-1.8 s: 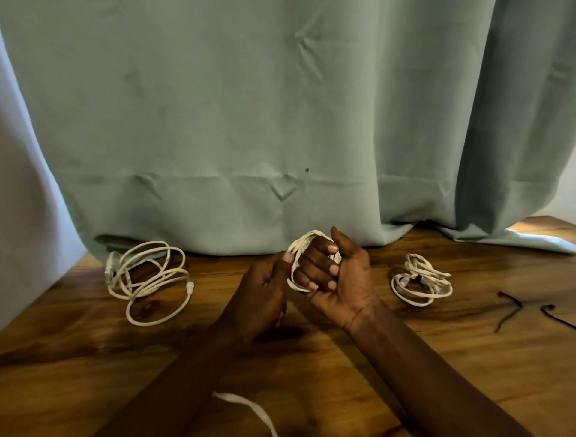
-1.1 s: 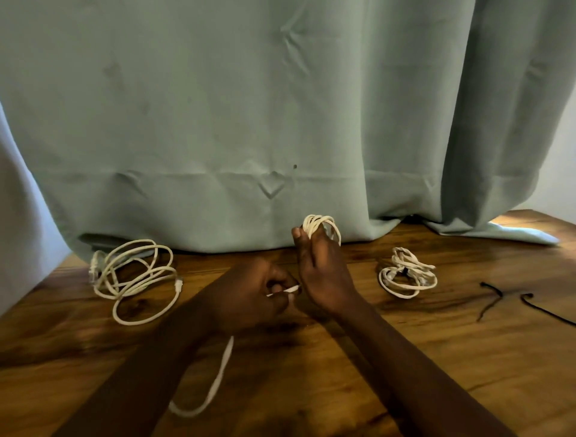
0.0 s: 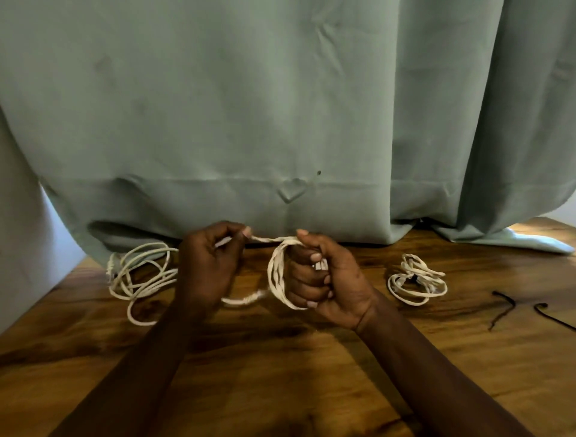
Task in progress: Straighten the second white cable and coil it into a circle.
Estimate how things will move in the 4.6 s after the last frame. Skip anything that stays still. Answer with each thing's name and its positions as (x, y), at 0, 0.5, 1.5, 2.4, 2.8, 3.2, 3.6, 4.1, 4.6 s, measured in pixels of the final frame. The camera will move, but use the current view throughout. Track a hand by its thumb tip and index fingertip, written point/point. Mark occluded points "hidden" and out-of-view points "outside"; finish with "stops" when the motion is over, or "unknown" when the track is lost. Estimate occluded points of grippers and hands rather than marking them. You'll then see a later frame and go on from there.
white ethernet cable: (279, 268) (316, 247) (318, 253) (291, 280) (292, 294) (288, 299) (286, 299) (295, 296) (288, 286)
left hand: (247, 229)/(250, 235) (300, 266)/(305, 259) (336, 283)/(331, 296) (305, 278)/(306, 251) (305, 272)/(287, 260) (287, 259)/(292, 264) (280, 258)/(281, 264) (292, 252)/(291, 273) (273, 236)/(275, 259)
right hand: (295, 233)/(315, 260) (342, 216)/(343, 239) (314, 233)/(311, 252) (300, 228)/(260, 268) (301, 228)/(283, 297) (295, 239)/(296, 288) (287, 249)/(294, 292) (289, 250)/(299, 286) (299, 239)/(291, 285)

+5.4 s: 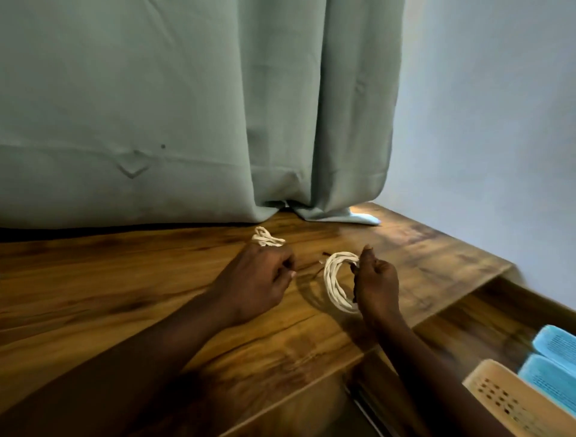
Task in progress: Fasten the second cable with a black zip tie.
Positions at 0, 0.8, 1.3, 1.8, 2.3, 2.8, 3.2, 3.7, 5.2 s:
white ethernet cable: (338, 282) (349, 283) (323, 292) (141, 298) (134, 299) (140, 298) (156, 286) (143, 289) (161, 289)
black zip tie: (312, 268) (349, 269) (299, 258) (117, 261) (125, 260) (161, 295) (183, 282) (145, 242) (144, 263)
left hand: (294, 270)/(296, 271) (333, 266)/(337, 263) (271, 242)/(279, 244) (90, 243)/(100, 247) (114, 243)/(120, 249) (140, 262)/(140, 266) (156, 299)/(163, 253) (155, 258)/(160, 248) (133, 248)/(140, 262)
right hand: (367, 242)/(351, 279) (391, 255)/(363, 276) (350, 250)/(336, 284) (146, 245)/(169, 282) (136, 246)/(159, 285) (134, 243)/(154, 280) (164, 230)/(145, 260) (159, 234)/(151, 246) (157, 247)/(154, 255)

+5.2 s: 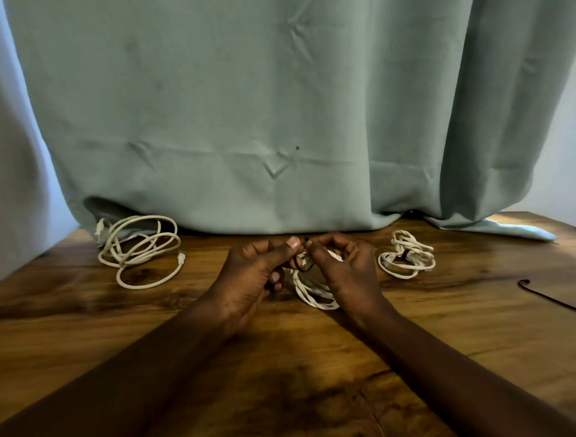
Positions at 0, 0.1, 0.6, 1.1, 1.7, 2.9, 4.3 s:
white ethernet cable: (313, 285) (313, 286) (316, 280) (319, 276) (318, 275) (321, 267) (312, 301)
black zip tie: (303, 257) (305, 263) (301, 263) (303, 260) (303, 258) (302, 261) (299, 268)
left hand: (298, 241)/(303, 254) (300, 245)/(307, 259) (299, 244)/(304, 256) (301, 249)/(304, 236) (298, 248)/(298, 234) (302, 251)/(292, 246) (294, 244)/(293, 245)
right hand: (311, 242)/(307, 250) (310, 243)/(307, 251) (306, 244)/(303, 247) (314, 239)/(310, 238) (315, 238)/(310, 238) (309, 241)/(308, 244) (300, 249)/(290, 267)

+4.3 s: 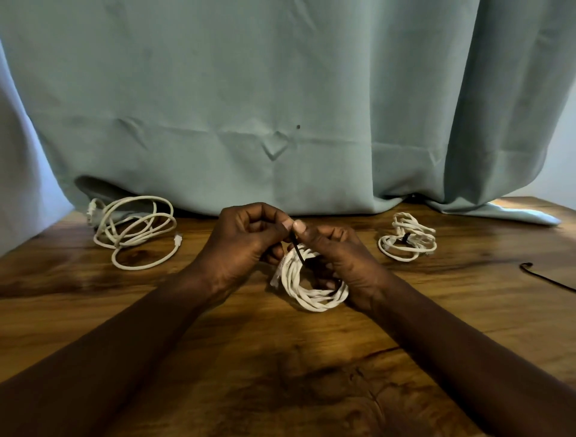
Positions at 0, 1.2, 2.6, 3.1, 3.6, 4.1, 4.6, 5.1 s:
white ethernet cable: (310, 281) (305, 284) (290, 271) (281, 268) (278, 267) (286, 258) (299, 259) (287, 255)
black zip tie: (297, 249) (292, 224) (280, 217) (271, 219) (275, 231) (290, 226) (299, 228) (290, 227)
left hand: (292, 224)/(290, 225) (279, 203)/(282, 234) (285, 217)/(283, 228) (272, 219)/(274, 216) (276, 226)/(264, 199) (286, 222)/(287, 213) (291, 226)/(301, 217) (290, 236)/(296, 205)
right hand: (298, 228)/(288, 248) (302, 240)/(309, 255) (295, 235)/(290, 243) (278, 256)/(281, 235) (280, 250)/(275, 225) (292, 236)/(294, 213) (301, 233)/(296, 221) (293, 248)/(294, 221)

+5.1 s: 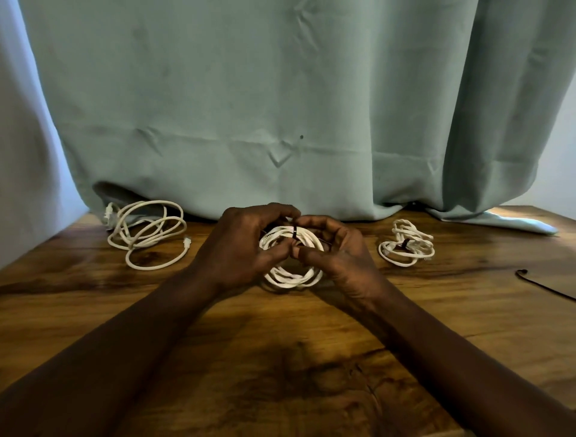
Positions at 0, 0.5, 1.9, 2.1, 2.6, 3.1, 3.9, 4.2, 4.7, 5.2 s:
white ethernet cable: (292, 258) (303, 269) (298, 275) (299, 274) (299, 275) (303, 274) (300, 261) (300, 261) (296, 259) (297, 266)
black zip tie: (294, 232) (306, 243) (306, 243) (304, 245) (304, 247) (305, 245) (298, 234) (295, 231) (291, 236) (292, 242)
left hand: (294, 240)/(300, 211) (302, 247)/(311, 229) (292, 250)/(295, 240) (294, 251)/(296, 240) (301, 258)/(302, 239) (300, 255)/(304, 237) (291, 239)/(292, 233) (295, 239)/(294, 235) (282, 230)/(287, 234) (280, 224)/(284, 229)
right hand: (297, 252)/(298, 226) (312, 243)/(300, 237) (313, 249)/(314, 232) (311, 247)/(314, 236) (311, 249)/(312, 237) (312, 252)/(314, 238) (307, 244)/(307, 229) (307, 242)/(307, 221) (303, 246)/(293, 220) (297, 240)/(288, 233)

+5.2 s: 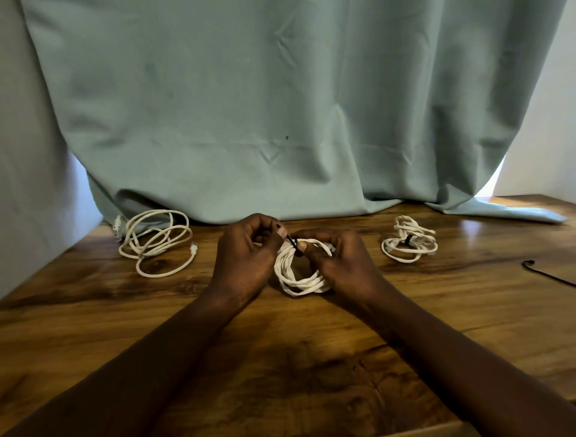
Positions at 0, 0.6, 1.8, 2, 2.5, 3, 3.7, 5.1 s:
white ethernet cable: (300, 268) (302, 259) (306, 258) (305, 259) (309, 261) (305, 264) (300, 256) (306, 250)
black zip tie: (293, 244) (300, 233) (298, 238) (297, 236) (302, 235) (302, 237) (298, 231) (314, 230)
left hand: (281, 228)/(285, 232) (297, 232)/(288, 225) (294, 236)/(298, 228) (292, 238)/(292, 233) (295, 237)/(292, 219) (295, 235)/(298, 236) (290, 229)/(291, 226) (309, 238)/(302, 215)
right hand: (299, 242)/(290, 235) (305, 235)/(302, 227) (303, 236)/(301, 218) (303, 240)/(299, 219) (306, 243)/(304, 227) (303, 246)/(302, 227) (299, 247)/(302, 217) (312, 236)/(308, 208)

